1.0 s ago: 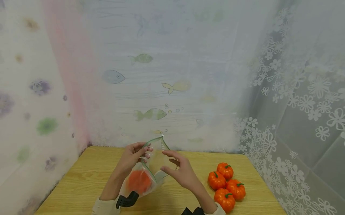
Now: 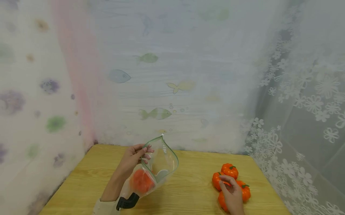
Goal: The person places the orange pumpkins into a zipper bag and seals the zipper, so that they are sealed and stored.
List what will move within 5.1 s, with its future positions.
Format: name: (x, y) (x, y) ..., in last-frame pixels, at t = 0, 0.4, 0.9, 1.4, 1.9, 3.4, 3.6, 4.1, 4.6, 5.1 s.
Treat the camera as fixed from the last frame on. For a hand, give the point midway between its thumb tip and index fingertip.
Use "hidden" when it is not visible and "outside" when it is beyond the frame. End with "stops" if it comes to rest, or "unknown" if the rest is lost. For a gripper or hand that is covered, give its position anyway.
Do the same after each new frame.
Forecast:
clear zipper bag with green seal: (153, 167) (153, 167) (153, 167) (153, 167) (155, 170) (157, 173) stops
small orange pumpkin: (143, 181) (143, 181) (143, 181) (144, 181) (145, 184) (147, 186) stops
small orange pumpkin: (224, 201) (230, 201) (228, 199) (228, 200) (229, 203) (222, 199) (219, 199) (207, 196) (199, 184) (194, 167)
left hand: (147, 147) (147, 147) (147, 147) (147, 147) (148, 149) (151, 151) stops
right hand: (217, 177) (224, 191) (225, 196) (227, 194) (226, 199) (220, 196) (217, 195) (207, 192) (199, 181) (192, 167)

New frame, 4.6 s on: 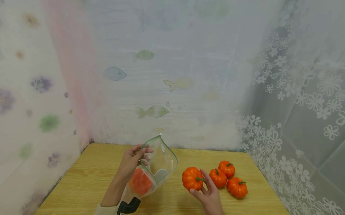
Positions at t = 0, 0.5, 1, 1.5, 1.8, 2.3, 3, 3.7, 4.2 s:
small orange pumpkin: (192, 179) (186, 163) (174, 162) (165, 160) (163, 160) (163, 162) (164, 168) (162, 170) (162, 169)
right hand: (194, 177) (187, 163) (173, 162) (164, 159) (162, 158) (161, 161) (161, 166) (158, 167) (157, 168)

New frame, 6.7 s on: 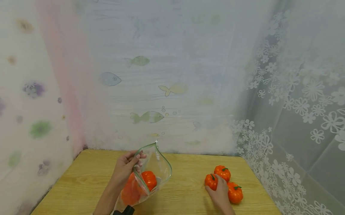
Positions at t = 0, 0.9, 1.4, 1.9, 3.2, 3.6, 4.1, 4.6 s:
small orange pumpkin: (212, 182) (205, 185) (205, 181) (201, 179) (187, 182) (183, 183) (180, 180) (178, 174)
right hand: (208, 180) (204, 182) (204, 180) (201, 178) (188, 179) (184, 180) (181, 177) (179, 174)

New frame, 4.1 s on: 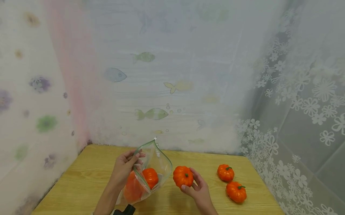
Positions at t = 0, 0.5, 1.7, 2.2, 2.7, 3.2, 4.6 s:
clear zipper bag with green seal: (147, 173) (146, 172) (146, 177) (146, 178) (149, 182) (149, 180) (147, 179)
small orange pumpkin: (134, 188) (134, 188) (136, 190) (136, 189) (138, 196) (137, 194) (135, 194)
small orange pumpkin: (149, 178) (149, 179) (151, 183) (151, 184) (152, 191) stops
small orange pumpkin: (183, 177) (182, 172) (166, 163) (160, 163) (165, 170) (162, 167) (160, 167)
left hand: (139, 152) (140, 153) (146, 155) (148, 155) (150, 158) (152, 158) (149, 156)
right hand: (184, 175) (183, 171) (170, 159) (163, 159) (165, 167) (160, 164) (159, 163)

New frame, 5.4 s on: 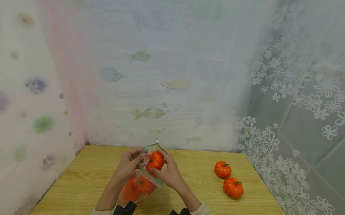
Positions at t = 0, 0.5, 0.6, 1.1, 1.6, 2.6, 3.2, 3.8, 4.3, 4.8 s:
clear zipper bag with green seal: (143, 174) (143, 173) (144, 173) (143, 171) (145, 166) (126, 163) (122, 160) (131, 162) stops
small orange pumpkin: (131, 188) (131, 187) (132, 187) (132, 185) (133, 184) (126, 184) (115, 182) (124, 185) stops
small orange pumpkin: (146, 184) (145, 183) (146, 183) (145, 181) (141, 178) (128, 171) (119, 170) (126, 172) stops
small orange pumpkin: (155, 162) (155, 160) (155, 160) (154, 160) (150, 158) (128, 153) (127, 156) (132, 164) stops
left hand: (144, 152) (145, 149) (146, 149) (144, 146) (139, 140) (110, 137) (115, 134) (121, 134) stops
right hand: (152, 159) (153, 156) (152, 156) (154, 156) (183, 152) (231, 173) (234, 186) (232, 185) stops

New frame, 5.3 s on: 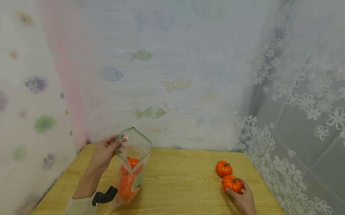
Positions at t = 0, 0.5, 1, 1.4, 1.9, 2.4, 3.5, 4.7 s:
small orange pumpkin: (232, 185) (228, 182) (216, 185) (205, 190) (189, 201) (180, 199) (171, 174) (155, 147)
left hand: (122, 137) (123, 138) (124, 139) (125, 140) (126, 140) (126, 140) (130, 141) (130, 142)
right hand: (232, 183) (228, 179) (216, 183) (206, 188) (189, 198) (180, 196) (172, 172) (156, 146)

